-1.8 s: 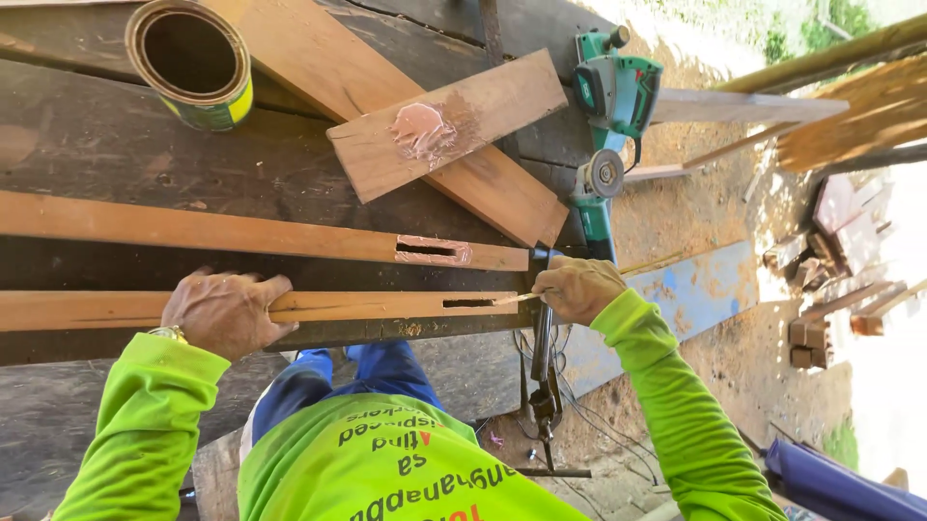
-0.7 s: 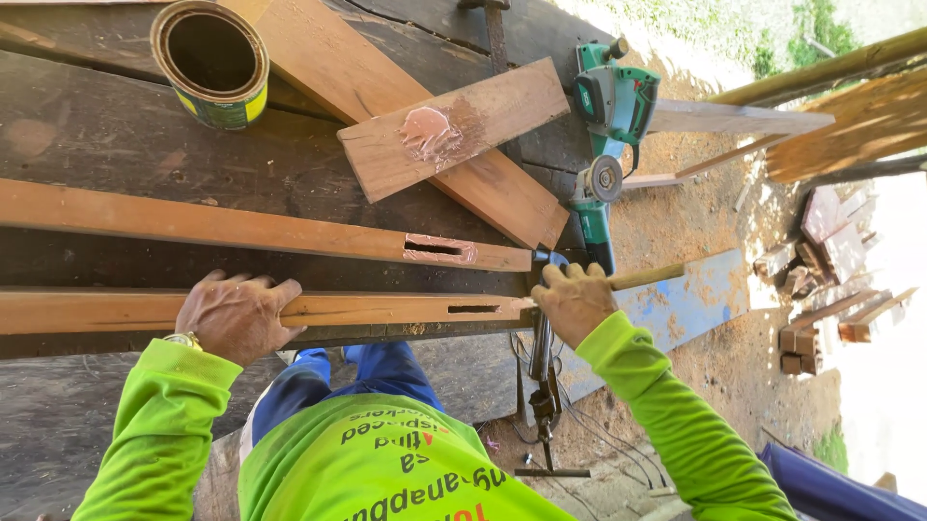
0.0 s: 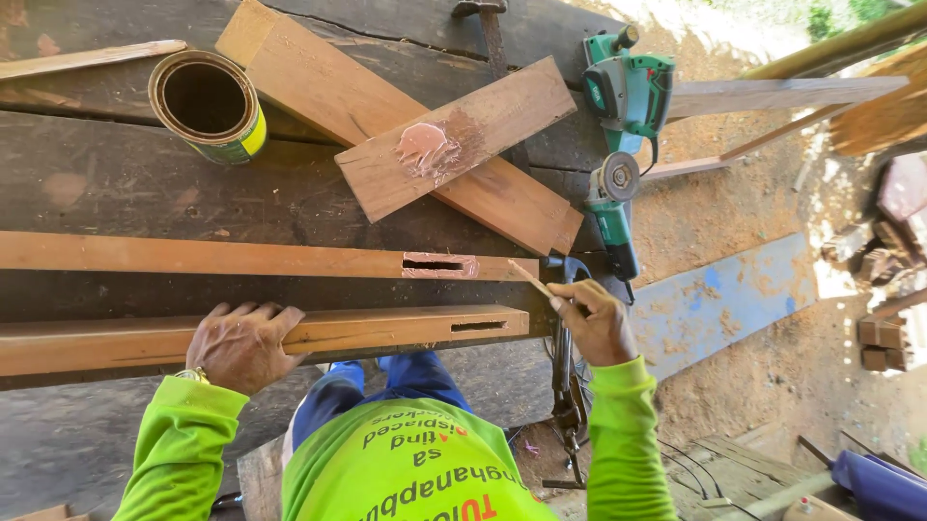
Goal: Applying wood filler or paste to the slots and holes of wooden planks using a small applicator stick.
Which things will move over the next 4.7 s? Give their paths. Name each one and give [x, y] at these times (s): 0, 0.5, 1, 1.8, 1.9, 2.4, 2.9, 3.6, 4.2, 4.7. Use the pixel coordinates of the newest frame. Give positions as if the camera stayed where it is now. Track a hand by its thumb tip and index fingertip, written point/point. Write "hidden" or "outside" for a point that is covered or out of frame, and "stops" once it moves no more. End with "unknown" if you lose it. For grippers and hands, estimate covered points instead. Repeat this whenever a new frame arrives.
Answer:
thin wooden applicator stick: [568, 304] [587, 258] [519, 170] [543, 204] [553, 208] [530, 166] [497, 181] [541, 228] stops
long slotted plank with dark streak: [264, 336] [248, 358] [240, 374] [247, 361] [250, 358] [247, 350] [244, 350] [243, 344] [238, 335] [241, 331]
left hand: [302, 356]/[296, 316] [314, 322]/[286, 311] [258, 294]/[234, 325] [263, 283]/[240, 319] [263, 280]/[239, 315] [270, 289]/[246, 325] [271, 291]/[246, 326] [266, 281]/[244, 314] [266, 277]/[244, 306] [267, 276]/[245, 306]
right hand: [553, 302]/[550, 287] [578, 253]/[573, 238] [495, 168]/[486, 163] [514, 219]/[504, 218] [522, 232]/[513, 233] [489, 168]/[478, 163] [476, 181]/[469, 179] [514, 244]/[503, 245] [502, 275]/[499, 273] [499, 275]/[497, 273]

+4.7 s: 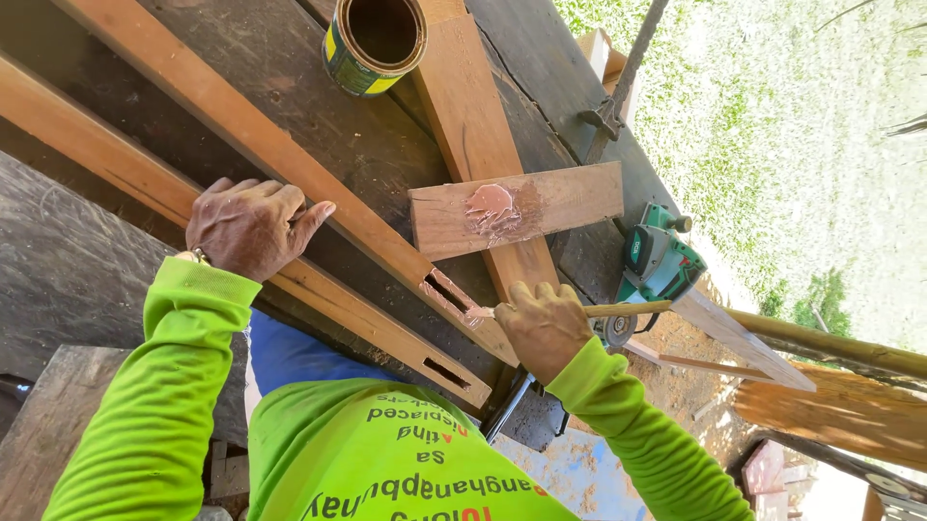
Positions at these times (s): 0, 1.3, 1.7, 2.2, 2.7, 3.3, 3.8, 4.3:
thin wooden applicator stick: [575, 310] [553, 364] [563, 360] [530, 303] [574, 332] [575, 344] [548, 281] [237, 188]
short wooden board with pink filler: [517, 208] [517, 208] [517, 208] [517, 208] [517, 208] [538, 177] [522, 163] outside
long slotted plank with dark streak: [239, 239] [199, 220] [146, 199] [104, 100] outside stops
left hand: [330, 204]/[289, 217] [325, 186]/[282, 200] [323, 195]/[284, 212] [357, 174]/[319, 186] [401, 154]/[387, 136] [457, 138]/[444, 138] [350, 82]/[362, 104] outside
right hand: [516, 324]/[514, 322] [532, 346]/[528, 336] [544, 336]/[542, 326] [525, 297]/[525, 285] [572, 317]/[574, 309] [575, 336]/[577, 326] [543, 280]/[543, 270] [226, 148]/[236, 130]

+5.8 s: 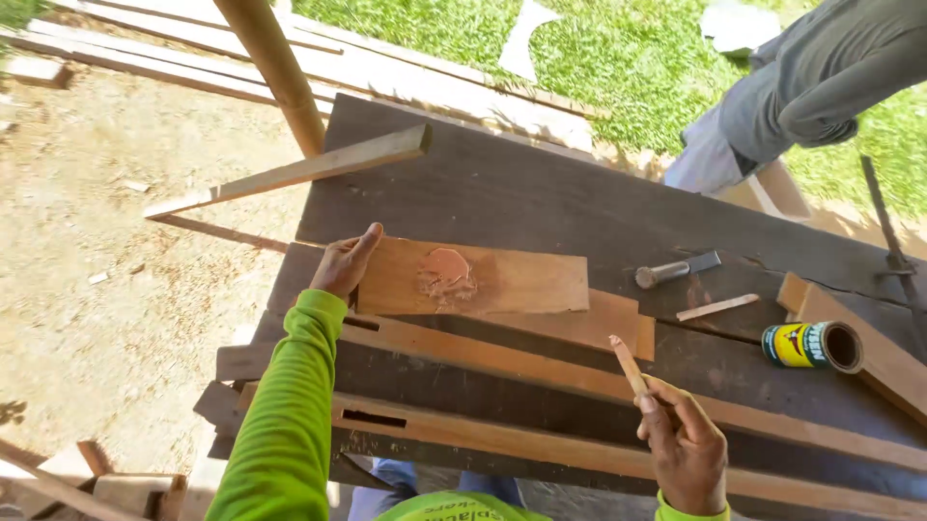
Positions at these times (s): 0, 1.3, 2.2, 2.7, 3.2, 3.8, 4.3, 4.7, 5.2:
thin wooden applicator stick: [649, 405] [504, 274] [477, 247] [434, 243] [436, 247] [440, 234] [440, 223] [465, 238] [483, 247]
short wooden board with pink filler: [472, 279] [463, 212] stops
left hand: [374, 228]/[383, 240] [377, 241]/[364, 242] [346, 204]/[352, 201] [355, 198]/[366, 202] stops
right hand: [645, 401]/[646, 381] [487, 268]/[479, 258] [460, 250]/[449, 243] [408, 238]/[402, 230] [402, 243]/[405, 239] [400, 238]/[408, 237] [403, 228]/[410, 230] [432, 249]/[428, 245] [444, 260]/[446, 255]

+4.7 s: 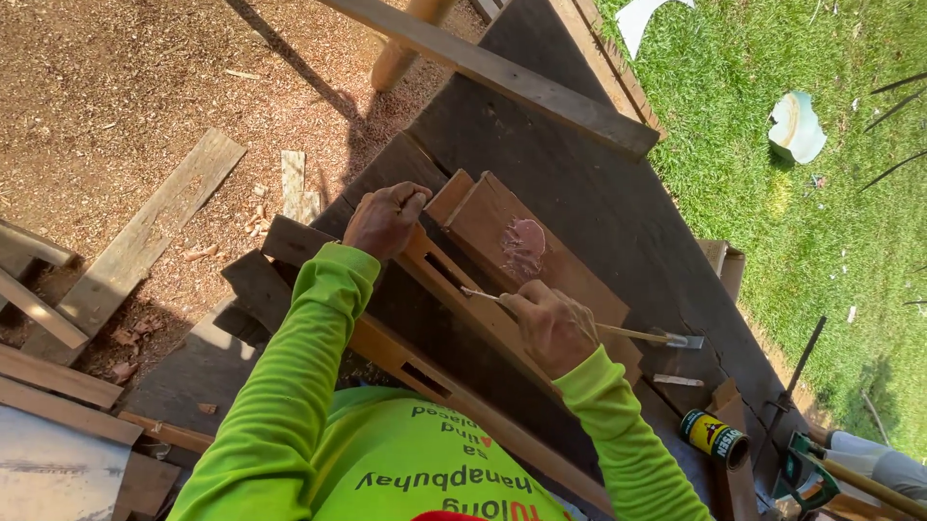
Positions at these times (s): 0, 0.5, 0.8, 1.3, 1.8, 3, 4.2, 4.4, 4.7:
thin wooden applicator stick: [562, 317] [575, 331] [613, 318] [576, 288] [565, 271] [515, 247] [511, 255] [519, 256] [509, 259]
long slotted plank with filler-smeared slots: [587, 407] [587, 407] [587, 407] [587, 407] [587, 407] [571, 398] [562, 393] stops
left hand: [420, 195]/[425, 192] [421, 192]/[426, 191] [418, 190]/[421, 188] [415, 190]/[414, 193] [407, 185]/[407, 189] [425, 181]/[428, 184] [419, 174]/[423, 180] stops
right hand: [517, 310]/[507, 296] [523, 325]/[521, 313] [577, 298]/[568, 289] [558, 277]/[553, 261] [555, 257]/[553, 244] [480, 251]/[473, 241] [472, 250]/[467, 242] [477, 246]/[474, 240] [470, 249]/[467, 242]

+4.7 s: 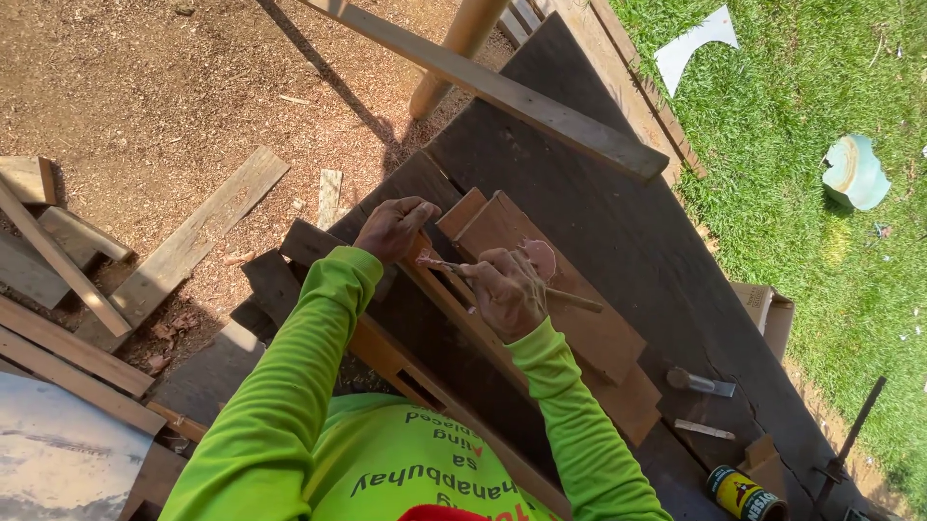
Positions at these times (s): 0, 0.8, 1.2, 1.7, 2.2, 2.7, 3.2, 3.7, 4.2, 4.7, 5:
thin wooden applicator stick: [510, 284] [509, 262] [508, 243] [515, 263] [510, 252] [519, 226] [539, 253] [530, 250] [536, 272] [545, 271] [549, 273]
left hand: [428, 205]/[434, 211] [420, 202]/[428, 209] [421, 200]/[426, 206] [416, 190]/[424, 200] [411, 189]/[418, 197] stops
right hand: [472, 274]/[469, 268] [482, 265]/[474, 253] [481, 248]/[466, 241] [484, 267]/[479, 260] [476, 256]/[468, 246] [482, 241]/[472, 238] [495, 266]/[493, 263] [488, 259]/[481, 257] [498, 279]/[494, 273] [502, 278]/[502, 275] [509, 281]/[504, 277]

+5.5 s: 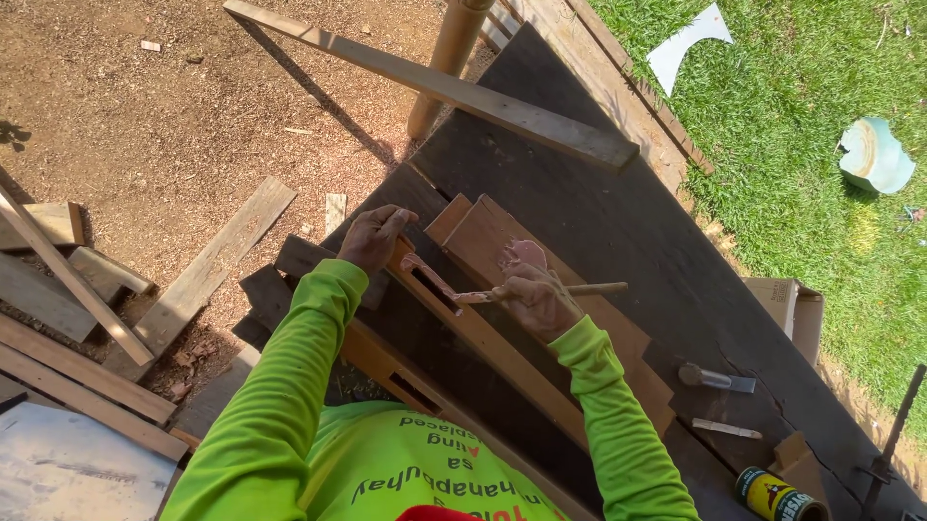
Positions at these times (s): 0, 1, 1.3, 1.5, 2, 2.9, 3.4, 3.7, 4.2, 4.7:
thin wooden applicator stick: [540, 292] [545, 291] [536, 269] [526, 260] [516, 265] [480, 320] [484, 334] stops
long slotted plank with filler-smeared slots: [571, 420] [566, 420] [561, 423] [561, 428] [558, 433] [610, 418] [608, 441] [609, 444] [615, 448] [606, 443]
left hand: [404, 210]/[415, 219] [404, 209]/[414, 219] [403, 209]/[414, 219] [405, 212]/[415, 222] [407, 218]/[417, 227] [406, 278]/[420, 234] [419, 273]/[425, 239] stops
right hand: [498, 299]/[499, 296] [516, 298]/[508, 297] [495, 286]/[497, 288] [485, 278]/[495, 282] [474, 269]/[470, 267] [463, 309]/[460, 287] [463, 317]/[458, 294] [462, 322]/[456, 302] [470, 305]/[464, 283] [466, 317]/[459, 297]

